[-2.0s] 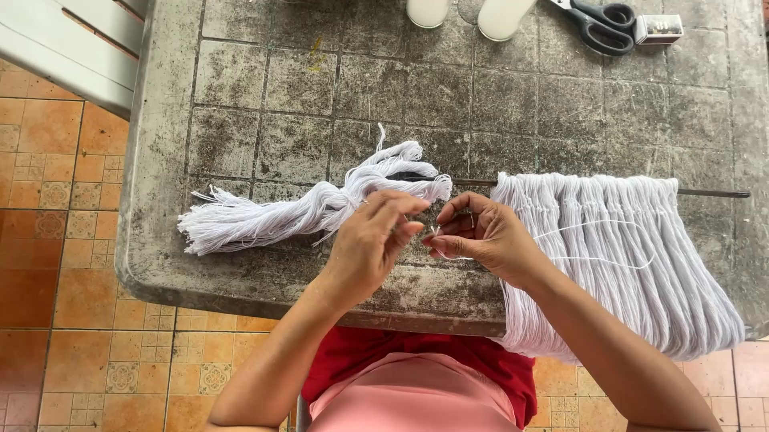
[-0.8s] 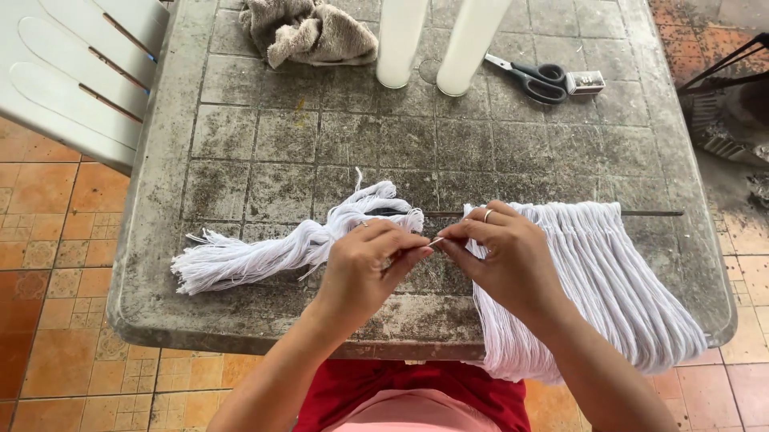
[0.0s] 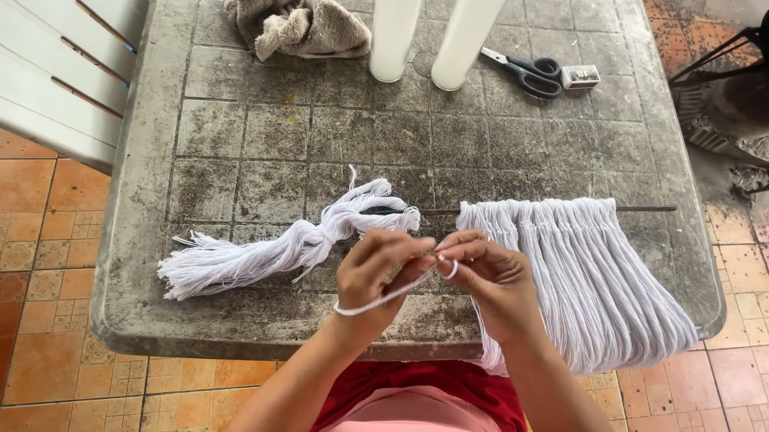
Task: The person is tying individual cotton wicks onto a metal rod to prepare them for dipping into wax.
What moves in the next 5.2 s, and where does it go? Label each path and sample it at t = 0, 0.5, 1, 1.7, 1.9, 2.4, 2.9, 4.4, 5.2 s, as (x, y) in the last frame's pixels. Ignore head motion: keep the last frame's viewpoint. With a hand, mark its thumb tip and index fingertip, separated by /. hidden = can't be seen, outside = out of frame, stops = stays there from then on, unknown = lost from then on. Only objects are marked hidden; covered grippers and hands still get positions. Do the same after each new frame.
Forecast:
single white cotton wick: (415, 282) (454, 251) (455, 244) (443, 255) (438, 256) (431, 253) (443, 262) (447, 206) (441, 219)
left hand: (431, 257)/(433, 245) (451, 254)/(441, 255) (450, 249)/(452, 244) (434, 248)/(433, 254) (428, 243)/(430, 252) (420, 237)/(421, 249) (439, 254)/(438, 254) (374, 248)/(370, 240) (376, 243)/(370, 241)
right hand: (436, 268)/(439, 259) (453, 249)/(454, 245) (459, 247)/(450, 253) (455, 248)/(452, 261) (453, 254)/(445, 262) (444, 259)/(438, 260) (441, 266)/(439, 259) (423, 224)/(418, 215) (415, 246)/(414, 243)

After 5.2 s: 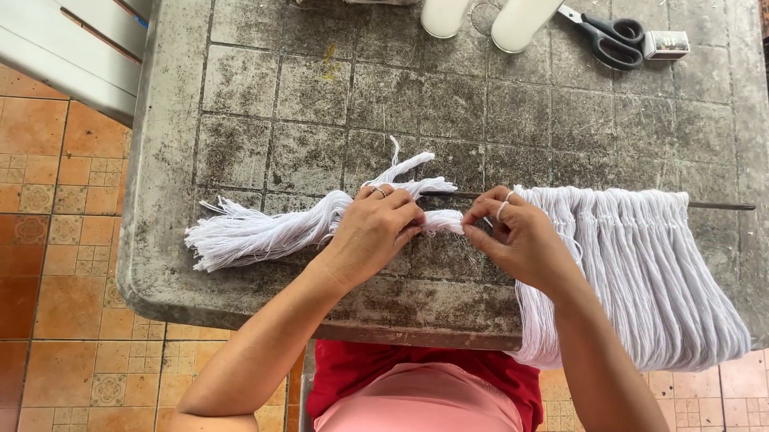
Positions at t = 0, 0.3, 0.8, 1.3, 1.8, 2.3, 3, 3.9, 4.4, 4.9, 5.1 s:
single white cotton wick: (502, 209) (527, 247) (516, 278) (633, 328) (579, 307) (572, 303) (624, 336) (544, 329) (493, 324) (487, 314) (481, 314)
single white cotton wick: hidden (509, 265) (530, 261) (554, 256) (525, 262) (519, 259) (562, 226) (452, 252) (418, 272) (489, 241) (489, 245)
left hand: (421, 227)/(415, 224) (419, 228)/(417, 219) (452, 229)/(471, 201) (398, 289)/(420, 259) (411, 266)/(403, 258) (403, 290)/(388, 284) (427, 261)/(440, 265) (448, 285)/(448, 286) (468, 262)/(475, 253) (491, 259)/(479, 252) (480, 241)/(472, 242)
right hand: (469, 236)/(468, 233) (624, 286)/(629, 300) (545, 326)/(547, 319) (728, 228)/(726, 226) (435, 276)/(438, 263) (432, 266)/(442, 263) (693, 198)/(711, 208) (452, 247)/(455, 239) (475, 269)/(475, 254) (484, 237)/(485, 232) (493, 251)/(490, 248)

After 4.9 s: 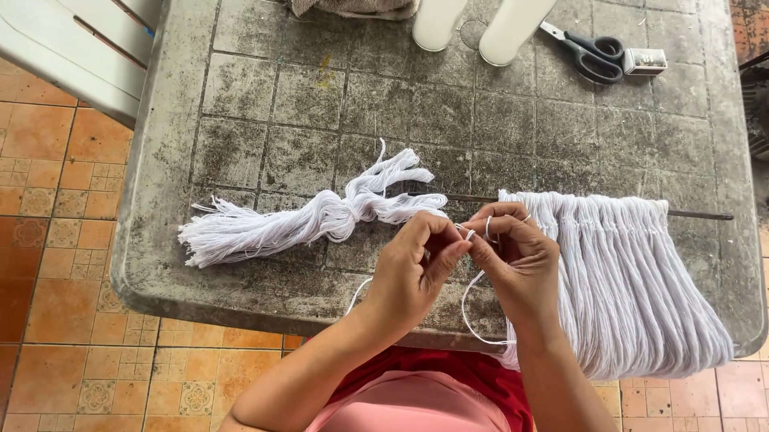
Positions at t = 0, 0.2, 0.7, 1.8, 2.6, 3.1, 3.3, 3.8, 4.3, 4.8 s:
single white cotton wick: (465, 306) (459, 307) (460, 308) (501, 309) (489, 320) (508, 289) (514, 277) (529, 252) (531, 252) (504, 235)
single white cotton wick: (466, 235) (467, 239) (461, 235) (464, 236) (487, 254) (495, 241) (579, 244) (532, 238) (533, 236) hidden
left hand: (467, 251)/(456, 245) (458, 234)/(450, 236) (448, 230)/(451, 235) (451, 238)/(449, 239) (490, 279)/(493, 250) (385, 246)/(379, 271) (374, 212)/(368, 222) (407, 222)/(410, 218) (415, 225)/(417, 224) (393, 208)/(396, 199)
right hand: (462, 232)/(464, 228) (471, 246)/(469, 243) (474, 238)/(463, 242) (472, 246)/(465, 251) (540, 217)/(503, 194) (680, 217)/(675, 197) (754, 280)/(729, 297) (443, 208)/(444, 208) (437, 219)/(439, 223) (530, 330)/(531, 326)

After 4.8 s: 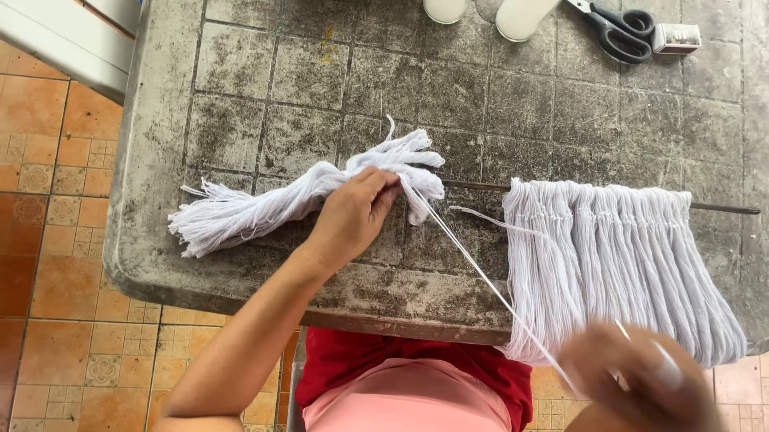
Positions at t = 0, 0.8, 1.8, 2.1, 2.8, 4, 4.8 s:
single white cotton wick: (517, 228) (570, 302) (532, 285) (533, 285) (535, 285) (505, 258) (505, 225)
single white cotton wick: (493, 288) (533, 270) (482, 236) (491, 237) (494, 237) (445, 260) (433, 246)
left hand: (396, 194)/(400, 184) (421, 280)/(451, 262) (376, 240)/(368, 242) (359, 225)/(348, 227) (347, 222)/(338, 220) (433, 263)/(461, 234) (427, 274)/(431, 282)
right hand: (540, 330)/(542, 327) (648, 232)/(664, 226) (416, 242)/(423, 243) (427, 245)/(437, 243) (427, 244)/(436, 243) (461, 240)/(465, 233) (442, 236)/(437, 231)

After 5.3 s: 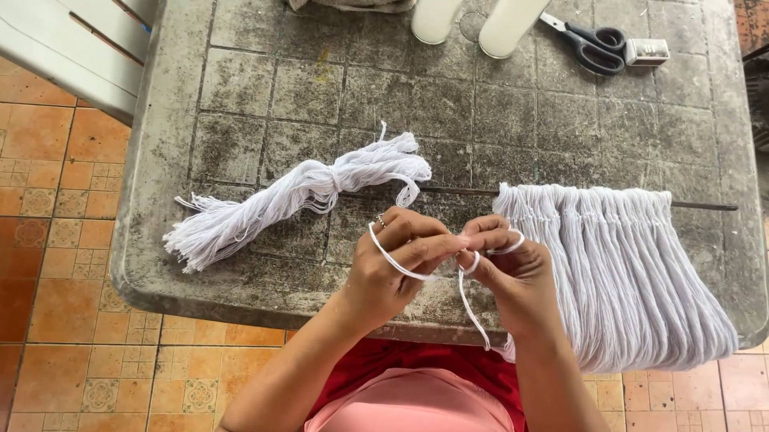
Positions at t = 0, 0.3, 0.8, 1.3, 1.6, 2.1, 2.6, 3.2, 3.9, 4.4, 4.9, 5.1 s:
single white cotton wick: (465, 300) (480, 319) (472, 305) (473, 306) (472, 305) (473, 310) (472, 300) (490, 259) (484, 316) (481, 305) (498, 288) (492, 281)
single white cotton wick: (408, 271) (466, 251) (474, 241) (458, 241) (456, 238) (447, 244) (461, 246) (448, 251) (455, 245) (478, 272) (484, 259) (470, 268)
left hand: (451, 246)/(457, 242) (482, 299)/(474, 289) (473, 240)/(470, 242) (451, 225)/(453, 232) (454, 235)/(449, 238) (431, 226)/(429, 235) (453, 244)/(443, 250) (441, 230)/(435, 236) (452, 257)/(446, 258) (461, 251)/(458, 239) (462, 275)/(454, 293) (456, 265)/(443, 242)
right hand: (455, 256)/(460, 245) (473, 231)/(478, 226) (469, 251)/(468, 247) (475, 242)/(465, 245) (476, 236)/(465, 242) (473, 243)/(458, 250) (485, 242)/(461, 231) (463, 261)/(453, 259) (464, 261)/(450, 260) (529, 232)/(497, 211) (556, 225)/(532, 204) (546, 228)/(518, 203)

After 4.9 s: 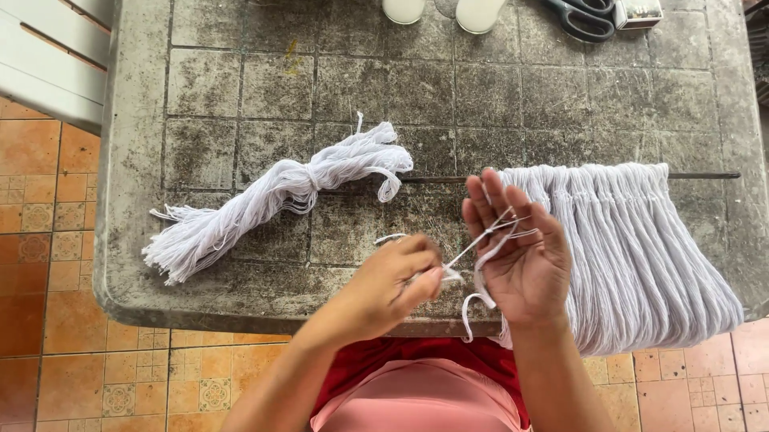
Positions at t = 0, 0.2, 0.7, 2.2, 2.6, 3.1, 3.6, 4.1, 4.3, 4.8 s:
bundle of white cotton wicks: (286, 184) (286, 184) (286, 184) (286, 184) (286, 184) (286, 184) (286, 184) (286, 184) (269, 193) (261, 190)
single white cotton wick: (479, 282) (474, 274) (461, 285) (461, 299) (459, 302) (466, 295) (485, 278) (537, 349) (453, 368) (447, 296)
single white cotton wick: (463, 253) (450, 263) (455, 235) (437, 235) (438, 241) (457, 224) (463, 244) (442, 254) hidden hidden
left hand: (440, 272)/(436, 289) (433, 262)/(421, 238) (446, 243)/(444, 241) (423, 237)/(425, 242) (425, 230)/(426, 231) (428, 232)/(438, 259) (430, 253)/(426, 278) (320, 191)/(316, 183) (347, 191)/(361, 177) (346, 228)/(337, 224)
right hand: (535, 211)/(508, 192) (526, 215)/(496, 191) (484, 228)/(458, 202) (438, 247)/(454, 198) (436, 263)/(451, 204) (459, 275)/(514, 176) (544, 209)/(540, 201) (710, 351)/(722, 332) (475, 258)/(479, 259) (413, 212)/(413, 206)

